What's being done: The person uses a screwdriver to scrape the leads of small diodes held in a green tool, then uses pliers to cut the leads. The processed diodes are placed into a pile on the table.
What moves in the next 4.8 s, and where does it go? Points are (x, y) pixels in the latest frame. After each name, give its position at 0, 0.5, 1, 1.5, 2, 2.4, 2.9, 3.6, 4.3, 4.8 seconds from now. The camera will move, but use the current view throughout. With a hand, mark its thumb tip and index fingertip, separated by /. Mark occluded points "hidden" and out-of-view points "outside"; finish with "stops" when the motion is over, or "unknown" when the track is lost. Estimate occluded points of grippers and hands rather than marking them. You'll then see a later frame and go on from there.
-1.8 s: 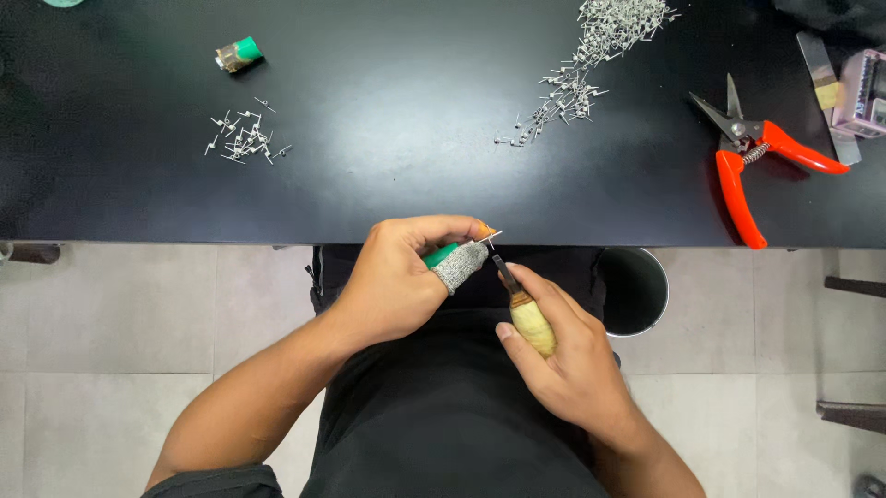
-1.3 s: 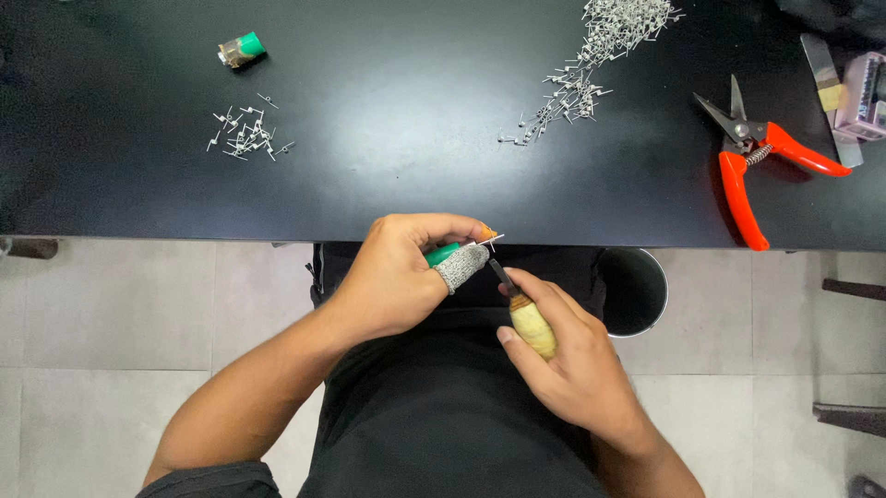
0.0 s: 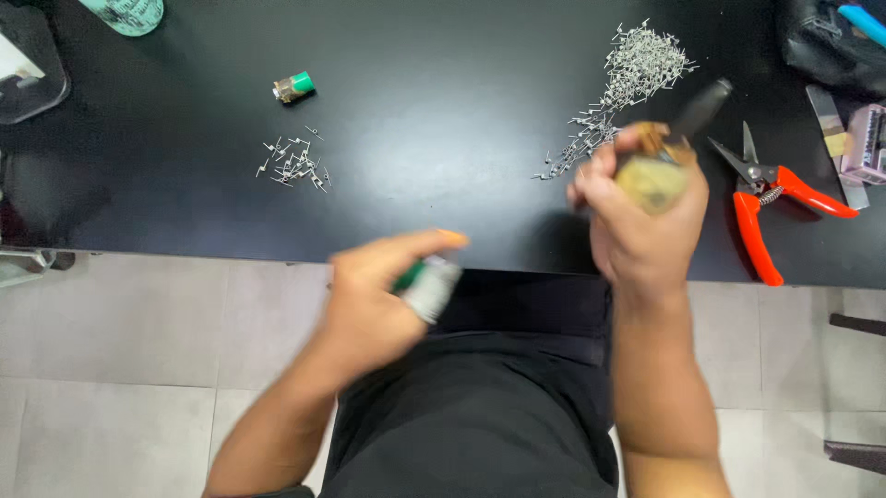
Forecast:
scraper with pale yellow handle: (662, 166) (628, 292) (565, 315) (553, 323) stops
green-handled holding tool: (410, 277) (446, 276) (480, 275) (477, 282) hidden hidden hidden (476, 283) stops
small silver diode: hidden (565, 296) (520, 254) (519, 261) (528, 253) (529, 261) (524, 261) stops
left hand: (434, 257)/(450, 237) (534, 297)/(564, 295) (516, 275)/(526, 251) (517, 277)/(526, 252) (505, 262)/(525, 250) (503, 271)/(523, 254) (473, 278)/(522, 253) (495, 287)/(519, 263) stops
right hand: (574, 177)/(605, 156) (563, 294)/(594, 267) (542, 331)/(557, 262) (526, 331)/(535, 279) (530, 331)/(534, 281) stops

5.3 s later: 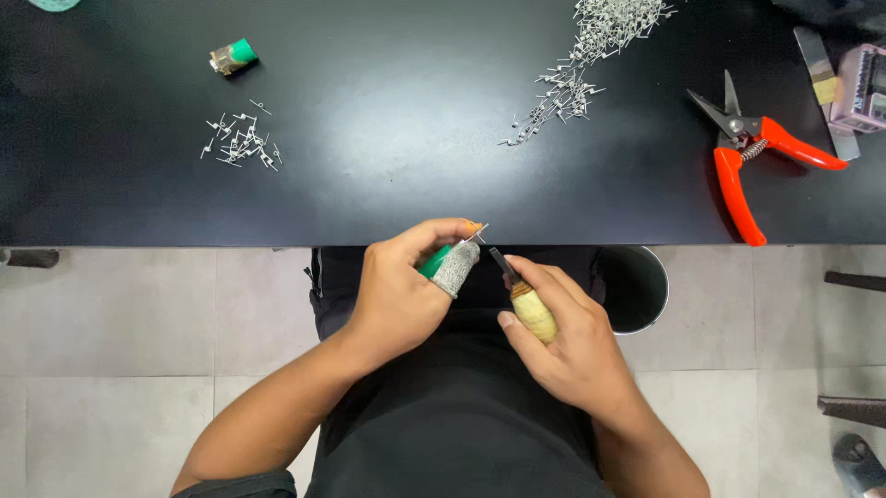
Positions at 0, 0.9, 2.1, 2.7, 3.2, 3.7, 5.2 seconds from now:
scraper with pale yellow handle: (527, 303) (522, 312) (549, 350) (609, 273) (531, 135) (628, 111) (519, 299)
green-handled holding tool: (436, 260) (451, 295) (456, 361) (305, 238) (216, 165) (360, 232) (440, 259)
small silver diode: (479, 232) (479, 252) (466, 371) hidden hidden hidden hidden
left hand: (467, 266)/(480, 237) (470, 262)/(479, 254) (451, 374)/(450, 371) (416, 338)/(400, 351) (233, 133)/(214, 111) (384, 207)/(376, 173) (474, 261)/(484, 229)
right hand: (507, 314)/(510, 259) (499, 323)/(496, 270) (551, 339)/(518, 340) (554, 260)/(560, 247) (526, 146)/(520, 125) (544, 128)/(572, 102) (496, 308)/(503, 253)

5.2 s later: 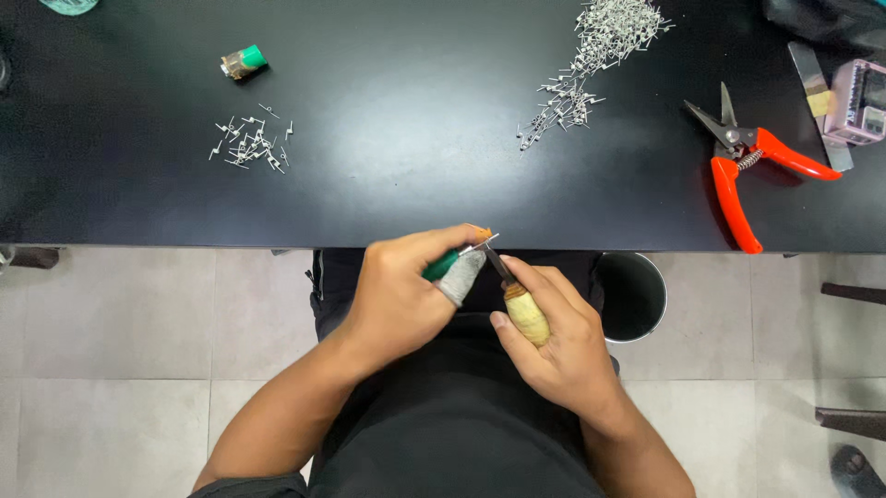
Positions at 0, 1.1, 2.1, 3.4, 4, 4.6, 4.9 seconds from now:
scraper with pale yellow handle: (521, 304) (518, 305) (514, 317) (577, 104) (642, 125) (558, 132) (586, 147)
green-handled holding tool: (443, 264) (439, 262) (438, 257) (254, 191) (371, 188) stops
left hand: (476, 267)/(487, 235) (472, 251)/(484, 232) (465, 262)/(485, 243) (279, 178)/(271, 128) (397, 180)/(407, 146) (398, 185)/(404, 154) (402, 187)/(406, 155)
right hand: (498, 313)/(506, 259) (497, 315)/(503, 262) (494, 329)/(497, 276) (578, 136)/(567, 89) (602, 152)/(613, 104) (542, 158)/(546, 121) (568, 171)/(564, 136)

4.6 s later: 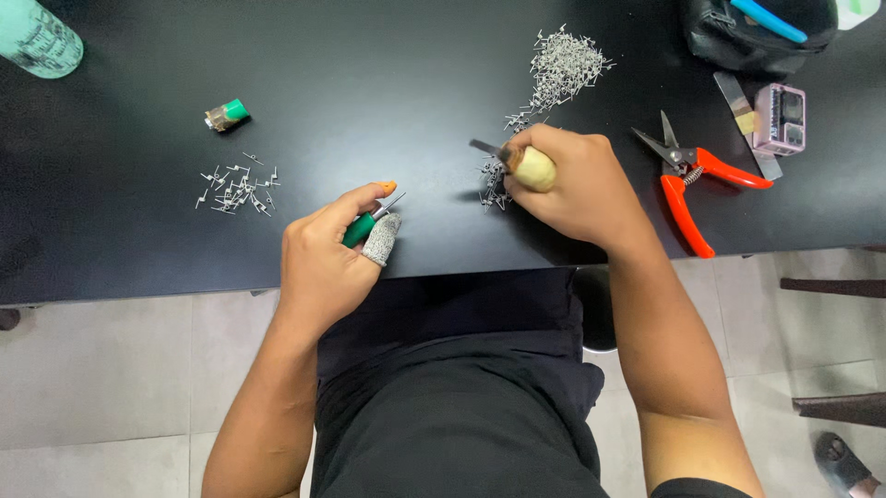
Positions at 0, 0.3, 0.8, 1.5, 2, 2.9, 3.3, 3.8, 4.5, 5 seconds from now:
scraper with pale yellow handle: (526, 165) (552, 177) (609, 172) (537, 290) (501, 326) (506, 331) (505, 329) (505, 334) (501, 334) (497, 339)
green-handled holding tool: (360, 228) (362, 227) (383, 255) (404, 278) (419, 295) (422, 301) (421, 297) (419, 291) (425, 294) (418, 300)
small silver diode: hidden hidden hidden (491, 282) (459, 267) (468, 278) (474, 271) (463, 270) (467, 275) (469, 280)
left hand: (384, 221)/(388, 193) (388, 223)/(390, 193) (409, 238)/(417, 217) (470, 292)/(492, 279) (458, 290)/(463, 263) (454, 297)/(469, 280) (448, 293)/(463, 273) (433, 297)/(465, 273) (434, 301)/(466, 275) (460, 294)/(473, 281)
right hand: (514, 188)/(514, 155) (538, 198)/(531, 168) (533, 201)/(546, 169) (498, 297)/(522, 264) (479, 337)/(480, 286) (486, 338)/(484, 290) (486, 340)/(486, 292) (487, 346)/(484, 296) stops

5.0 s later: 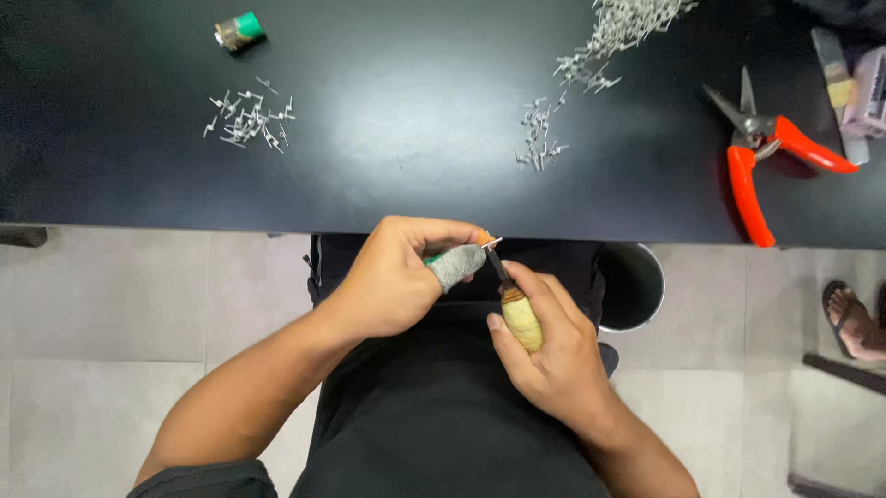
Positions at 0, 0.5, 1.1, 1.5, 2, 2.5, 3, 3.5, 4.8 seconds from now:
scraper with pale yellow handle: (516, 308) (516, 304) (540, 323) (666, 243) (583, 145) (716, 148) (601, 247) (569, 265) (527, 295)
green-handled holding tool: (435, 259) (443, 257) (432, 250) (419, 245) (217, 163) (395, 232) (482, 273) (454, 270) hidden
small silver diode: (493, 242) (490, 242) (485, 238) (472, 232) hidden hidden hidden hidden hidden
small silver diode: hidden hidden hidden hidden hidden hidden (530, 255) (517, 253) (495, 220)
left hand: (482, 257)/(497, 244) (463, 262)/(491, 243) (465, 256)/(488, 239) (460, 249)/(473, 236) (240, 163)/(269, 123) (446, 223)/(456, 196) (508, 272)/(528, 255) (506, 266)/(523, 248) (478, 218)/(472, 220)
right hand: (500, 314)/(509, 267) (494, 317)/(500, 262) (513, 337)/(514, 277) (621, 263)/(654, 192) (574, 155)/(572, 131) (609, 163)/(661, 127) (533, 250)/(564, 224) (521, 269)/(563, 225) (505, 306)/(507, 247)

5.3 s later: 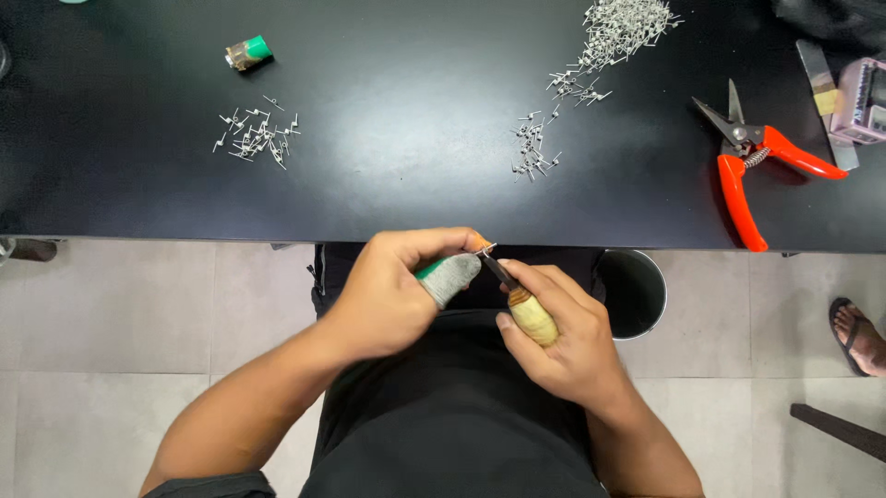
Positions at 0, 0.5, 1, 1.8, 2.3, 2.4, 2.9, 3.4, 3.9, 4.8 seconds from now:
scraper with pale yellow handle: (526, 306) (525, 302) (525, 309) (535, 304) (533, 303) (535, 301) (531, 303) (523, 307) (542, 292) (550, 346)
green-handled holding tool: (431, 270) (436, 265) (440, 261) hidden hidden hidden hidden hidden hidden (465, 351)
small silver diode: (489, 249) (492, 236) (487, 238) (492, 236) (490, 236) (492, 240) (489, 241) (480, 247) (478, 279) (474, 365)
left hand: (474, 261)/(489, 244) (469, 261)/(485, 236) (456, 269)/(491, 243) (460, 248)/(482, 237) (450, 254)/(481, 245) (451, 255)/(481, 247) (439, 259)/(481, 249) (474, 251)/(481, 257) (462, 260)/(462, 247) (463, 371)/(461, 362)
right hand: (505, 316)/(505, 266) (502, 313)/(506, 261) (503, 322)/(505, 267) (511, 319)/(511, 261) (509, 316)/(509, 261) (510, 315)/(512, 259) (506, 316)/(507, 260) (502, 316)/(499, 263) (537, 290)/(527, 247) (553, 357)/(524, 343)

